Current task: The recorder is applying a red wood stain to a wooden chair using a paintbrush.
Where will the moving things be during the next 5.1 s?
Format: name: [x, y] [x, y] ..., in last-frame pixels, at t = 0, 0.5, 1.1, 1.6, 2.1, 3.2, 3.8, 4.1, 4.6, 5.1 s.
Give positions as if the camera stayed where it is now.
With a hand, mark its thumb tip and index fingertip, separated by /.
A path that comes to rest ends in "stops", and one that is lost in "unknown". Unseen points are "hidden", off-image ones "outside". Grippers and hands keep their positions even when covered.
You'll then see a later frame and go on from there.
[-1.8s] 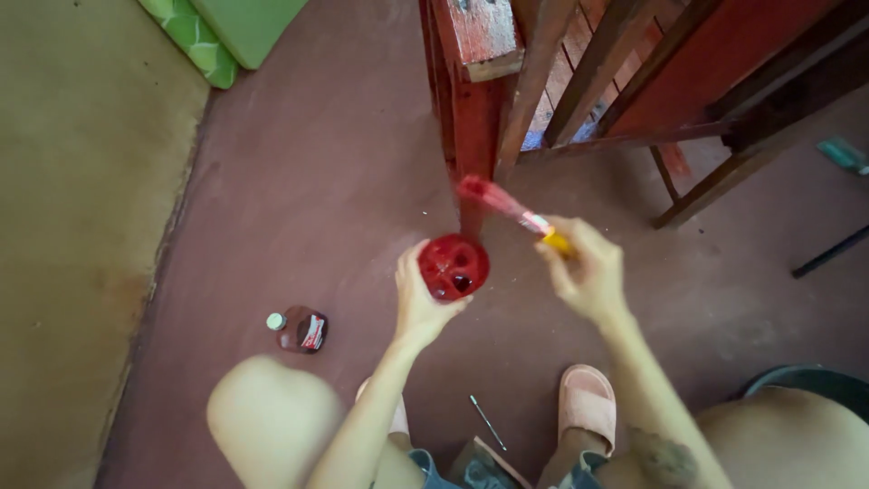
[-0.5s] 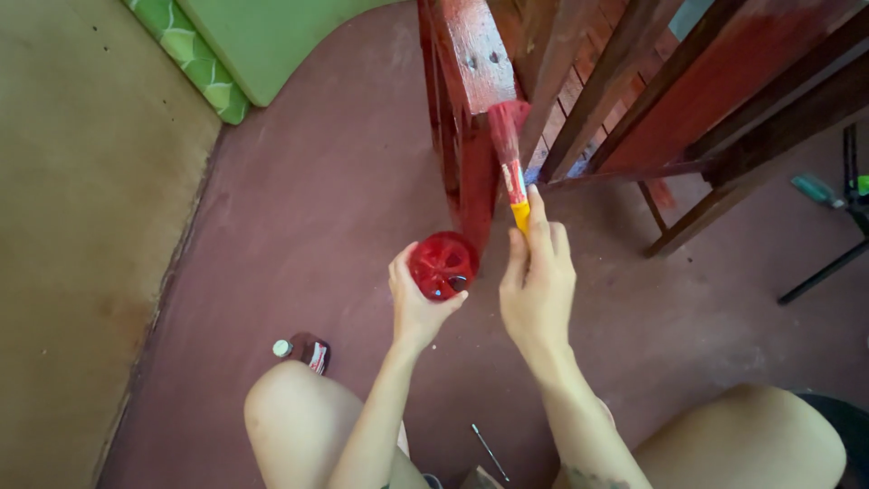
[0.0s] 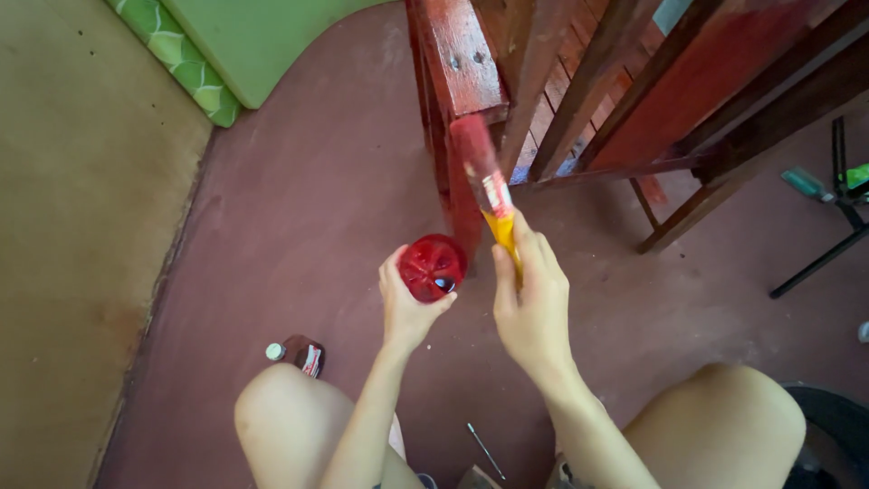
red-stained plastic cup: [432, 268] [424, 267] [441, 264] [455, 263] [442, 260] [429, 266] stops
yellow-handled paintbrush: [497, 206] [519, 210] [530, 264] [478, 266] [500, 276] [541, 204] [538, 211] [550, 203] [510, 211] [544, 214]
left hand: [452, 297]/[403, 247] [445, 294]/[393, 248] [458, 299]/[411, 235] [470, 297]/[436, 239] [464, 301]/[415, 236] [450, 299]/[394, 241] stops
right hand: [503, 247]/[516, 206] [515, 238]/[503, 224] [565, 276]/[569, 255] [520, 282]/[520, 269] [527, 295]/[530, 280] [531, 236]/[541, 218] [538, 241]/[535, 230] [545, 235]/[545, 220] [513, 242]/[513, 226] [536, 242]/[531, 229]

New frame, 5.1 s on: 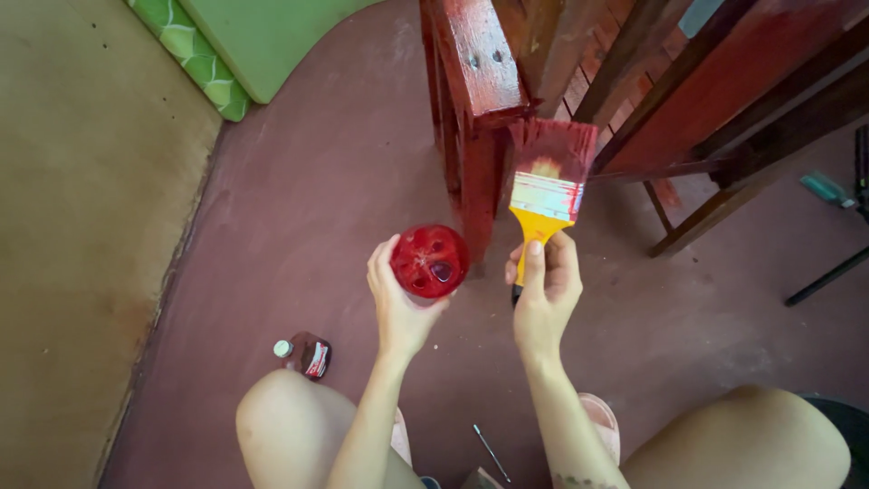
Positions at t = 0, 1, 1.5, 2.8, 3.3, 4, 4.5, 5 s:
yellow-handled paintbrush: [543, 213] [537, 222] [547, 143] [532, 209] [509, 208] [547, 215] [510, 232] [492, 184]
right hand: [535, 242]/[530, 228] [532, 255]/[537, 237] [581, 179]/[592, 143] [525, 242]/[537, 227] [508, 236]/[518, 223] [541, 246]/[543, 238] [507, 257]/[519, 238] [491, 216]/[507, 192]

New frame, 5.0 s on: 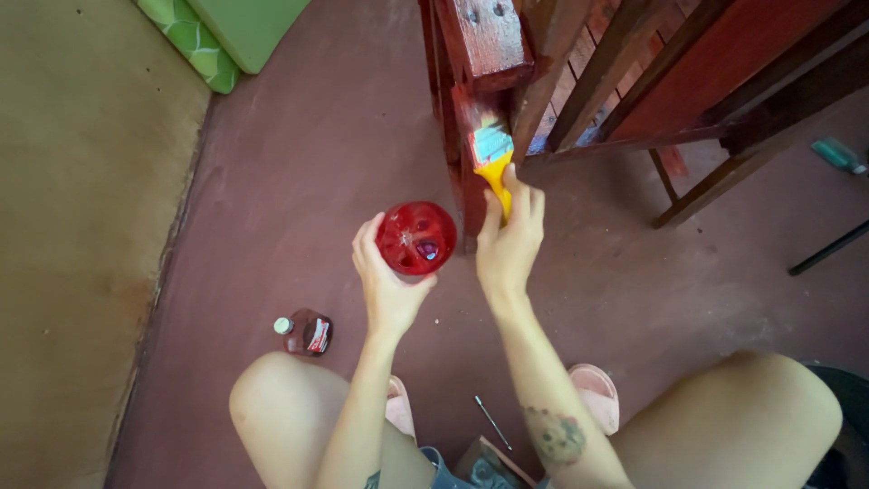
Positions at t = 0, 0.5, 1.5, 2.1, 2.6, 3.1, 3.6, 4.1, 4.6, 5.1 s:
red-stained plastic cup: [415, 239] [405, 239] [399, 249] [395, 260] [417, 270] [464, 257] [453, 255] [443, 267] [420, 290] [417, 290]
yellow-handled paintbrush: [493, 159] [491, 191] [501, 196] [501, 239] [511, 254] [500, 254] [500, 257] [513, 290] [492, 277] [505, 257]
left hand: [434, 276]/[378, 216] [430, 270]/[366, 218] [423, 279]/[361, 228] [418, 289]/[359, 239] [431, 304]/[391, 246] [464, 295]/[448, 222] [459, 289]/[435, 221] [454, 298]/[419, 242] [437, 315]/[396, 275] [434, 315]/[392, 275]
right hand: [493, 193]/[509, 168] [486, 227]/[501, 205] [492, 231]/[505, 209] [500, 267]/[505, 253] [519, 271]/[529, 266] [525, 268]/[545, 258] [515, 274]/[530, 260] [528, 291]/[520, 315] [493, 281]/[486, 291] [510, 266]/[499, 276]

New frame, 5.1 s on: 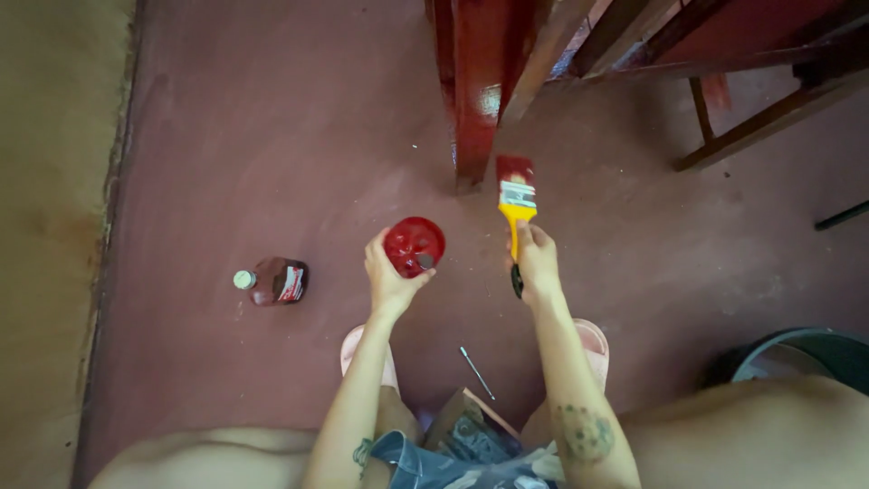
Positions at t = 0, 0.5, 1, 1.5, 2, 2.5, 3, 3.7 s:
yellow-handled paintbrush: [517, 211] [506, 223] [493, 216] [487, 199] [484, 199] [477, 206] [489, 202] [493, 204]
right hand: [522, 222]/[509, 232] [506, 235]/[497, 243] [498, 231]/[492, 236] [494, 216]/[487, 227] [492, 216]/[491, 220] [481, 218]/[490, 222] [497, 216]/[502, 216] [508, 223]/[508, 216]

